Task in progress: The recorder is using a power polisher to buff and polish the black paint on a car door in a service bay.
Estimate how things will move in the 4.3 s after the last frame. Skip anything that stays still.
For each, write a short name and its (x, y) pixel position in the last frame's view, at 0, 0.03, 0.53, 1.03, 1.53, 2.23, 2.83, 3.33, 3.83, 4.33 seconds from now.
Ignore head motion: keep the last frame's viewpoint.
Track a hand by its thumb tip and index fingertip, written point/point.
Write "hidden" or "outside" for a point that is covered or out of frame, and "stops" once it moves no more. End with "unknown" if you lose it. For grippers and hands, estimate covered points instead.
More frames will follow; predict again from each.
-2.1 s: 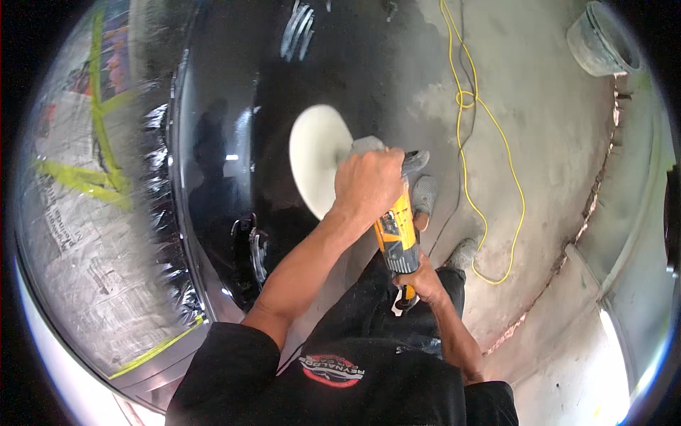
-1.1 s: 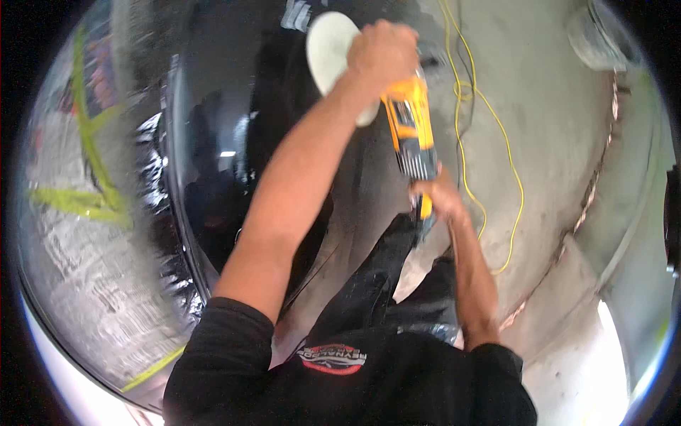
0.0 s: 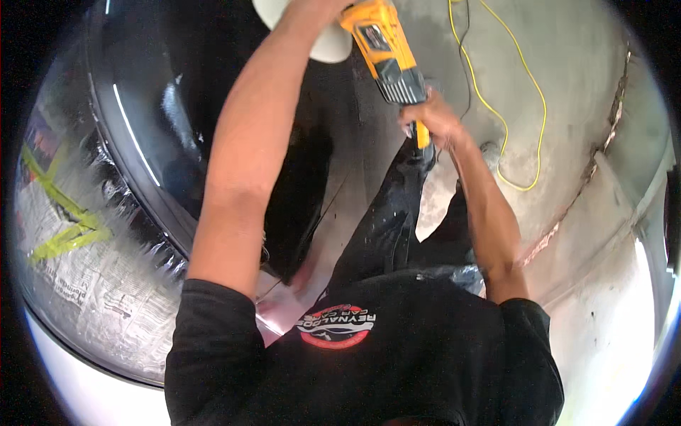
orange power polisher with white wool pad: (378, 34) (372, 39) (391, 190) (351, 89) (348, 23) (379, 91) outside outside outside outside
left hand: outside outside (379, 158)/(372, 150) (328, 42)/(308, 32) outside (367, 40)/(362, 36) outside unknown
right hand: (401, 130)/(403, 113) (399, 125)/(401, 109) (419, 252)/(415, 228) (396, 196)/(398, 153) (389, 132)/(388, 98) (413, 186)/(411, 157) (410, 80)/(406, 59) outside (438, 84)/(435, 58) outside

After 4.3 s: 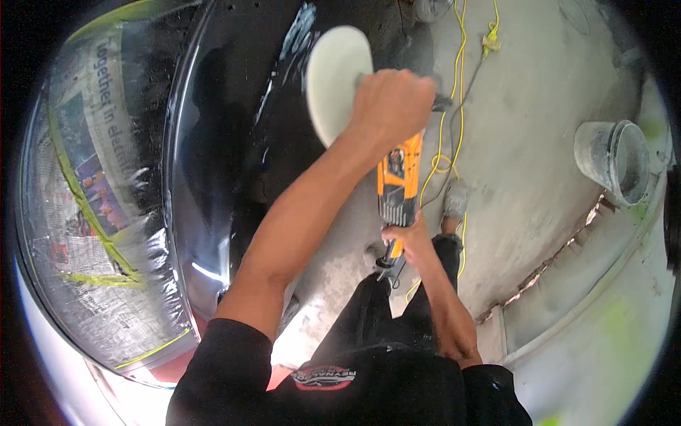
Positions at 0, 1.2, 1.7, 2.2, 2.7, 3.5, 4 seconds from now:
orange power polisher with white wool pad: (399, 158) (382, 173) (431, 76) (325, 261) (312, 286) (422, 53) (323, 250)
left hand: (418, 102)/(417, 98) (386, 145)/(379, 146) (442, 22)/(435, 10) (309, 316)/(301, 310) (287, 337)/(279, 337) outside (301, 312)/(292, 307)
right hand: (386, 233)/(395, 209) (377, 253)/(396, 215) (421, 168)/(429, 145) (345, 314)/(356, 287) (345, 327)/(355, 299) (418, 150)/(424, 119) (359, 304)/(373, 271)

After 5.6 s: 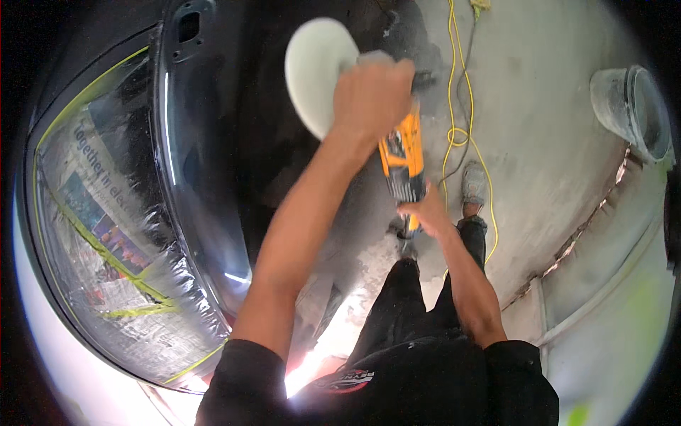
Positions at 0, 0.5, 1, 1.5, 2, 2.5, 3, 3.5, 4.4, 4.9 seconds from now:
orange power polisher with white wool pad: (399, 133) (384, 230) (420, 83) (413, 117) (420, 74) (397, 107) outside outside outside (310, 275)
left hand: (407, 91)/(397, 82) (392, 198)/(387, 190) (427, 39)/(423, 32) (421, 69)/(414, 64) (425, 26)/(420, 18) (398, 82)/(386, 65) outside unknown
right hand: (400, 209)/(408, 184) (385, 290)/(387, 267) (425, 166)/(428, 146) (417, 197)/(422, 173) (426, 162)/(432, 138) (416, 197)/(431, 158) (457, 126)/(464, 75) (472, 17)/outside (476, 99)/(475, 31) (389, 291)/(399, 245)

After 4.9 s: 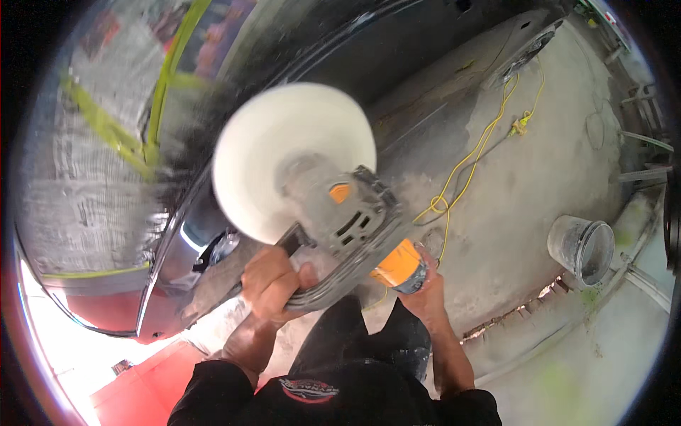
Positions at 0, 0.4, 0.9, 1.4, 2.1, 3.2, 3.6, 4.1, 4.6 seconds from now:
orange power polisher with white wool pad: (362, 229) (360, 225) (529, 113) (361, 239) (354, 260) (293, 309) (286, 313) (276, 321) (265, 324)
left hand: (317, 260)/(302, 275) (303, 258)/(289, 275) (526, 103)/(525, 78) (311, 296)/(297, 280) (330, 291)/(321, 290) (296, 306)/(298, 301) (286, 306)/(289, 299) (270, 324)/(266, 320) (240, 326)/(233, 322)
right hand: (393, 283)/(419, 248) (396, 285)/(421, 246) (514, 211)/(543, 183) (390, 301)/(417, 267) (348, 314)/(371, 287) (286, 340)/(297, 325) (278, 343)/(288, 327) (275, 352)/(288, 336) (267, 358)/(291, 347)

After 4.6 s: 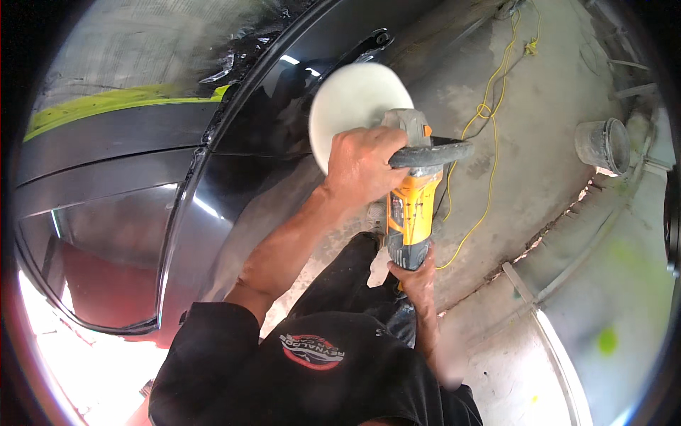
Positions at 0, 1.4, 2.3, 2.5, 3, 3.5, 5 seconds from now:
orange power polisher with white wool pad: (413, 179) (424, 185) (432, 212) (433, 215) (427, 189) (435, 182) (442, 185)
left hand: (404, 161)/(399, 151) (409, 162)/(398, 172) (411, 202)/(401, 198) (418, 212)/(404, 208) (405, 181)/(390, 183) (404, 172)/(396, 175) (424, 171)/(413, 174)
right hand: (392, 265)/(422, 238) (426, 266)/(448, 229) (459, 281)/(453, 254) (444, 302)/(450, 258) (440, 278)/(459, 237) (488, 255)/(474, 215) (489, 262)/(473, 230)

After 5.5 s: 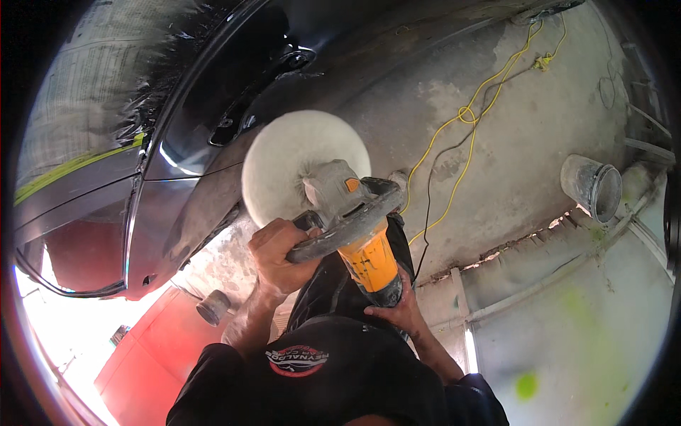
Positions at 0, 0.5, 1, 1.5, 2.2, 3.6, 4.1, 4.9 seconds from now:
orange power polisher with white wool pad: (356, 234) (356, 233) (358, 238) (356, 261) (351, 277) hidden hidden hidden
left hand: (320, 233)/(306, 242) (320, 227)/(305, 235) (306, 237)/(299, 231) (314, 265)/(302, 265) (312, 283)/(298, 286) unknown
right hand: (368, 315)/(398, 260) (394, 302)/(400, 265) (399, 308)/(397, 269) (385, 324)/(389, 287) (369, 332)/(375, 297) outside outside outside

